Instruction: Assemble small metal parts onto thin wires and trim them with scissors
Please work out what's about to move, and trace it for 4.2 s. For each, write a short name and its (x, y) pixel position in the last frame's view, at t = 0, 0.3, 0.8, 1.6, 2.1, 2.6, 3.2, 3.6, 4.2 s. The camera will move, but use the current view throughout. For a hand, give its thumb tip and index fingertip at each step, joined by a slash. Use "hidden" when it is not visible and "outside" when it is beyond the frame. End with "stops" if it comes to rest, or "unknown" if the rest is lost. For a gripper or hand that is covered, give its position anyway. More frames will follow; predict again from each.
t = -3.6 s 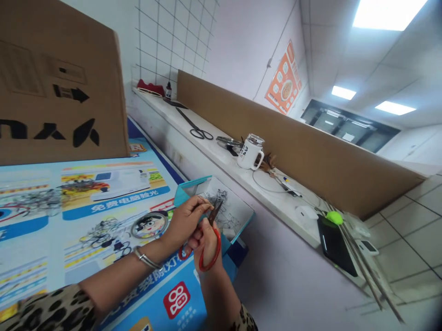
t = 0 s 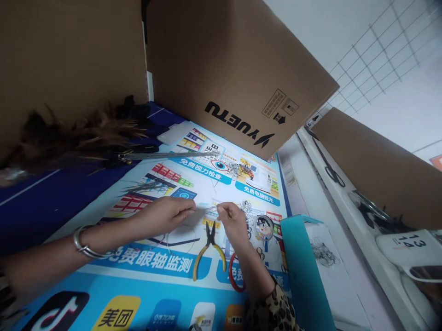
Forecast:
thin wire: (205, 208) (199, 219) (187, 222) (181, 229) (173, 190) (168, 186) (174, 206) (169, 200) (169, 202)
left hand: (190, 210)/(190, 216) (190, 219)/(187, 225) (180, 220)/(177, 226) (165, 231)/(163, 240) (168, 193)/(163, 203) (162, 185)/(166, 191) (172, 201)/(171, 210) (171, 199)/(168, 214) (170, 199)/(170, 209)
right hand: (218, 208)/(216, 209) (204, 221)/(199, 223) (199, 225)/(193, 230) (192, 235)/(191, 241) (219, 192)/(218, 188) unknown

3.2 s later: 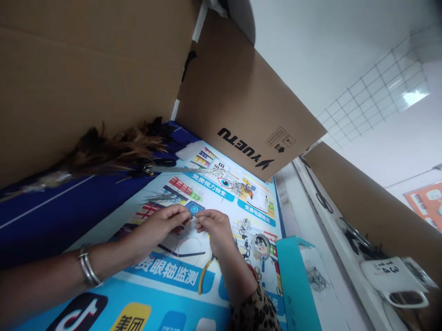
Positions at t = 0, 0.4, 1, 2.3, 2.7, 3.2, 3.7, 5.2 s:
thin wire: (193, 218) (190, 213) (190, 214) (192, 218) (195, 217) (200, 215) (196, 212) (120, 273)
left hand: (194, 213)/(189, 222) (194, 212)/(187, 224) (190, 211)/(189, 220) (193, 219)/(193, 213) (198, 214)/(198, 217) (197, 216)/(198, 217) (196, 213)/(196, 213) unknown
right hand: (198, 218)/(195, 215) (194, 212)/(190, 214) (193, 217)/(192, 220) (191, 220)/(185, 223) (195, 220)/(194, 221) (218, 214)/(215, 218) (241, 209)/(238, 212) (133, 271)/(132, 241)

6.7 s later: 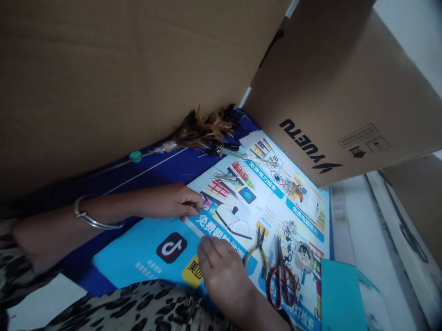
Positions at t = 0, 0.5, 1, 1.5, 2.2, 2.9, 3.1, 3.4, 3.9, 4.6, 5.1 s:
thin wire: (195, 218) (220, 236) (226, 233) (226, 232) (217, 246) (220, 245) (217, 246) (214, 246) (211, 245) (229, 229) (234, 239)
bunch of thin wires: hidden (208, 236) (200, 238) (194, 238) (192, 254) (198, 256) stops
left hand: (199, 213)/(195, 217) (212, 239)/(207, 243) (220, 239)/(213, 241) (215, 237)/(208, 240) (199, 245)/(192, 250) (205, 239)/(199, 247) (205, 241)/(197, 250) (198, 242)/(194, 253) (190, 236)/(197, 246) (221, 235)/(220, 230) (222, 246)/(217, 244)
right hand: (203, 261)/(198, 246) (227, 237)/(224, 236) (239, 231)/(235, 237) (243, 232)/(240, 236) (226, 247)/(226, 253) (230, 246)/(230, 250) (226, 249)/(226, 254) (219, 250)/(218, 254) (218, 253)/(217, 257) (233, 240)/(226, 234) (253, 236)/(241, 240)

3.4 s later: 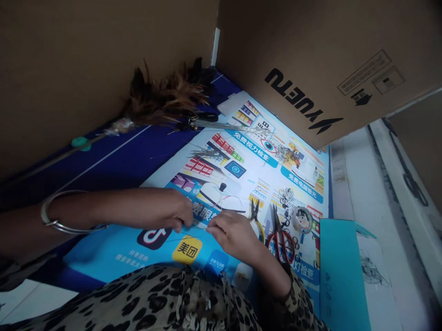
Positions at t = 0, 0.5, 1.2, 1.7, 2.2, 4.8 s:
thin wire: (200, 225) (198, 224) (211, 206) (217, 216) stops
left hand: (181, 225)/(175, 236) (171, 220)/(180, 228) (202, 214)/(202, 209) (207, 225)/(202, 224) (208, 161)/(211, 151) (206, 155)/(226, 147)
right hand: (207, 228)/(208, 231) (206, 231)/(208, 234) (216, 217)/(209, 212) (235, 210)/(224, 216) (224, 208)/(221, 216) (220, 211)/(217, 217)

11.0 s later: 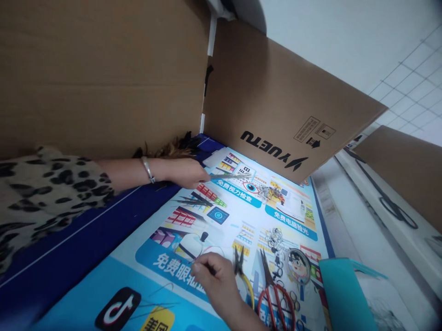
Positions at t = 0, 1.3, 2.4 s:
thin wire: (193, 267) (222, 216) (218, 223)
left hand: (199, 186)/(198, 185) (221, 218)/(218, 222) (219, 219)/(219, 220)
right hand: (195, 264)/(193, 274) (223, 215)/(222, 216) (219, 224)/(216, 229)

